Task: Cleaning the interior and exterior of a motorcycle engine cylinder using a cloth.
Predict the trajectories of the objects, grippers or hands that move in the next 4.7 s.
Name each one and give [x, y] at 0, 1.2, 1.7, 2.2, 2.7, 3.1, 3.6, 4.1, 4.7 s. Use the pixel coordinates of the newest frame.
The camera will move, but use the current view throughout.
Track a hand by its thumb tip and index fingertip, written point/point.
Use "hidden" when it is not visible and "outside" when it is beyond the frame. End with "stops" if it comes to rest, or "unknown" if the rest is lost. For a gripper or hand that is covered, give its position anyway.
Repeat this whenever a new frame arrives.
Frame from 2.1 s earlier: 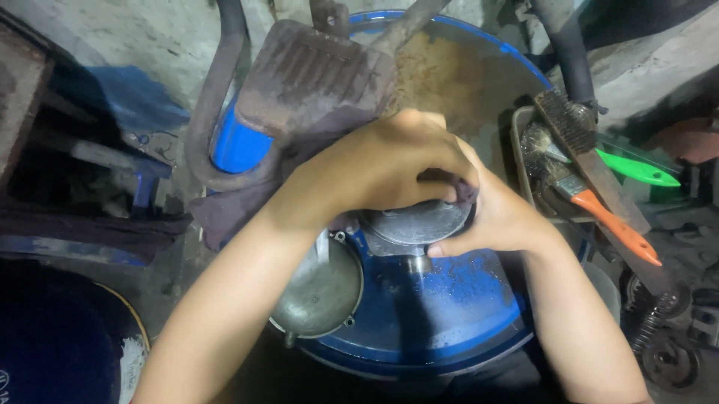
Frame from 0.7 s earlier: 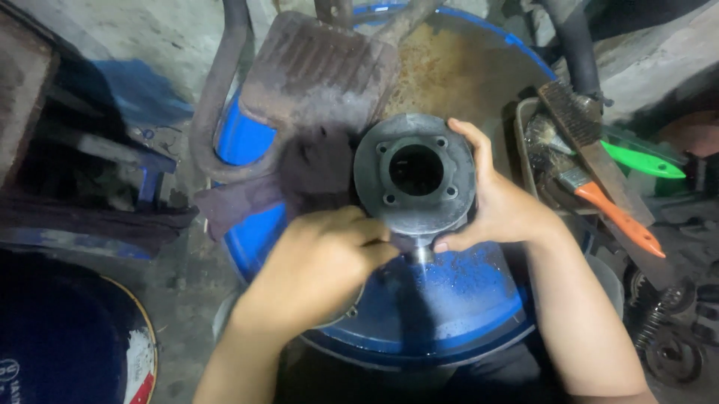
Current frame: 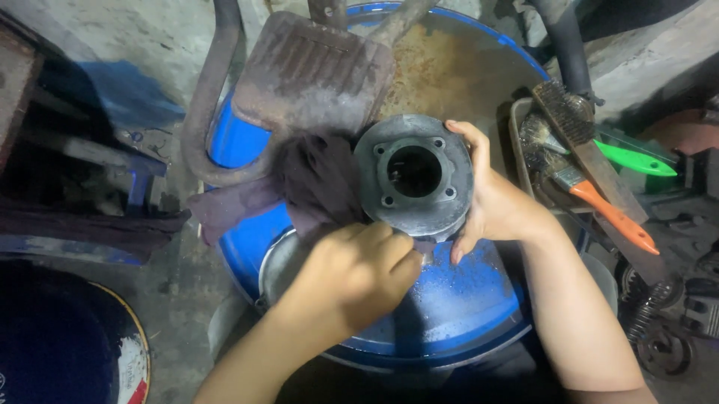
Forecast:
dark purple cloth: [320, 185] [310, 169] [315, 182] [313, 181] [318, 189] [309, 179] [315, 184] [318, 189] [315, 191]
left hand: [406, 248]/[399, 271] [346, 238]/[357, 230] [406, 255]/[392, 267] [399, 246]/[393, 262] [426, 252]/[413, 272] [370, 246]/[373, 247] [404, 248]/[396, 272] [420, 254]/[401, 272] [429, 255]/[412, 263]
right hand: [452, 260]/[454, 123] [456, 195]/[471, 127] [428, 260]/[449, 123] stops

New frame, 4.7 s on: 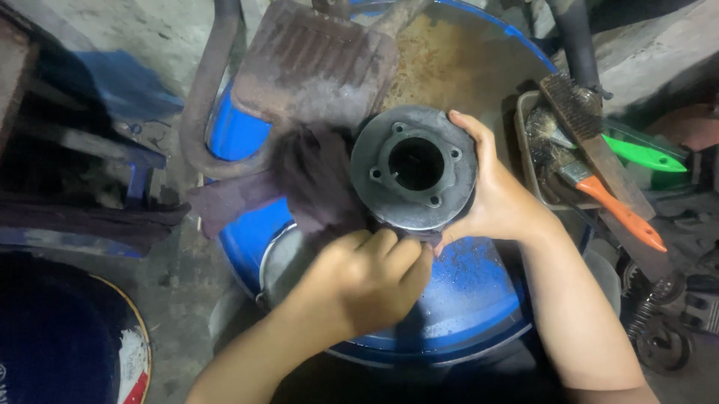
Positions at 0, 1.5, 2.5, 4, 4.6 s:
dark purple cloth: [317, 185] [314, 190] [320, 194] [303, 170] [298, 163]
left hand: [433, 252]/[416, 259] [381, 245]/[382, 272] [422, 245]/[403, 285] [356, 215]/[341, 238] [363, 225]/[345, 219]

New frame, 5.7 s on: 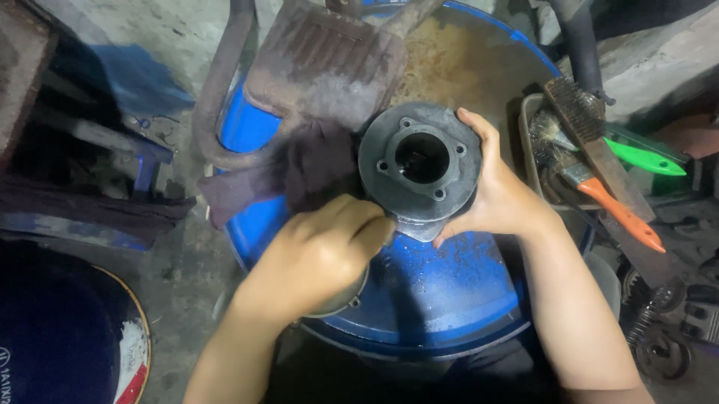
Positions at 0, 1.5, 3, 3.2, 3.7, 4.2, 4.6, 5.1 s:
left hand: [365, 230]/[376, 234] [404, 232]/[401, 261] [400, 239]/[400, 242] [397, 236]/[400, 231] [391, 232]/[399, 236] [425, 245]/[434, 240] [395, 241]/[400, 252] [432, 240]/[430, 235]

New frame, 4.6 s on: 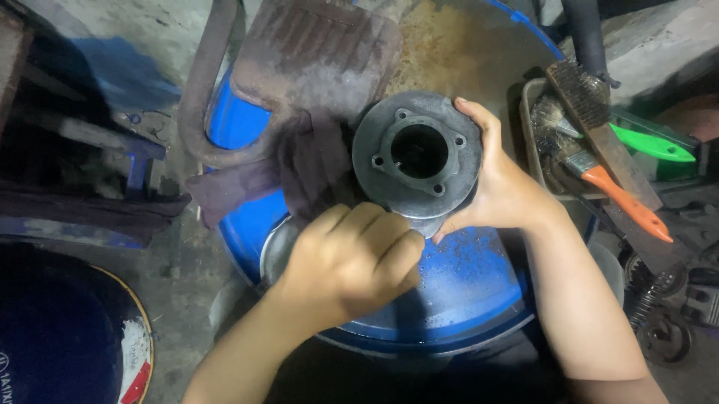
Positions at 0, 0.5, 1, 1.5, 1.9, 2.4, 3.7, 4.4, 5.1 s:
left hand: [392, 241]/[396, 253] [430, 241]/[428, 236] [390, 239]/[416, 223] [424, 232]/[415, 240] [442, 230]/[432, 232] [426, 243]/[415, 267] [405, 258]/[424, 246] [341, 210]/[352, 194] [328, 244]/[359, 233]

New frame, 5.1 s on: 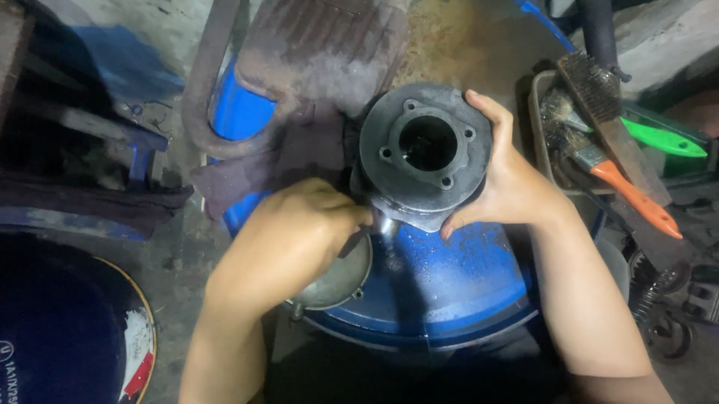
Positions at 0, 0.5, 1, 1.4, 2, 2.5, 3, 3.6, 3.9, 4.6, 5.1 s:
dark purple cloth: [309, 151] [315, 150] [315, 140] [315, 145] [305, 130] [305, 142] [312, 153] [312, 126] [309, 125] [313, 133] [321, 137]
left hand: [334, 238]/[365, 227] [331, 212]/[340, 192] [360, 223]/[352, 175] [349, 222]/[337, 213] [373, 192]/[380, 164] [366, 215]/[398, 182] [397, 209]/[416, 206] [347, 201]/[377, 164] [344, 181]/[380, 160] [404, 225]/[389, 198] [414, 209]/[426, 202]
right hand: [447, 236]/[473, 94] [448, 237]/[474, 91] [444, 243]/[485, 87] [428, 235]/[488, 95] [452, 225]/[489, 90] [469, 218]/[492, 84] [456, 223]/[495, 82] [446, 240]/[489, 101] [464, 227]/[486, 95] [458, 242]/[460, 106] [457, 242]/[461, 106]

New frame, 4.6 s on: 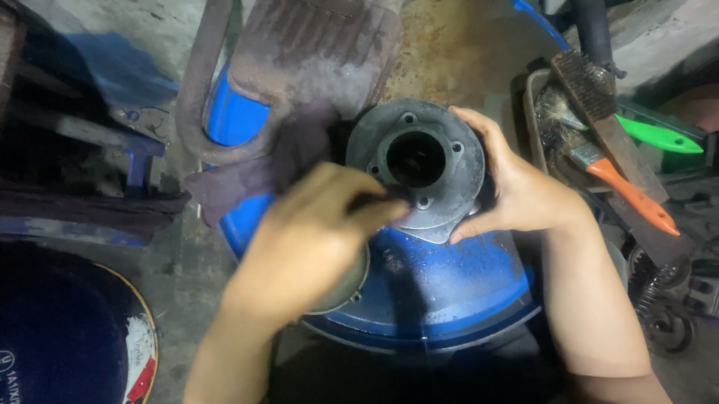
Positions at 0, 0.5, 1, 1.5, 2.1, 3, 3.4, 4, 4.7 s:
grey metal engine cylinder: [416, 166] [421, 164] [440, 184] [419, 167] [417, 167] [419, 168] [420, 167] [425, 164] [426, 164]
dark purple cloth: [306, 140] [314, 144] [310, 148] [350, 219] [324, 177] [334, 181] [336, 203] [313, 141] [323, 138]
left hand: [399, 229]/[384, 203] [408, 213]/[420, 206] [421, 146]/[439, 143] [332, 209]/[383, 198] [378, 103]/[396, 100] [414, 97]/[408, 113] [374, 166]/[388, 163] [440, 194]/[437, 216] [455, 214]/[438, 225]

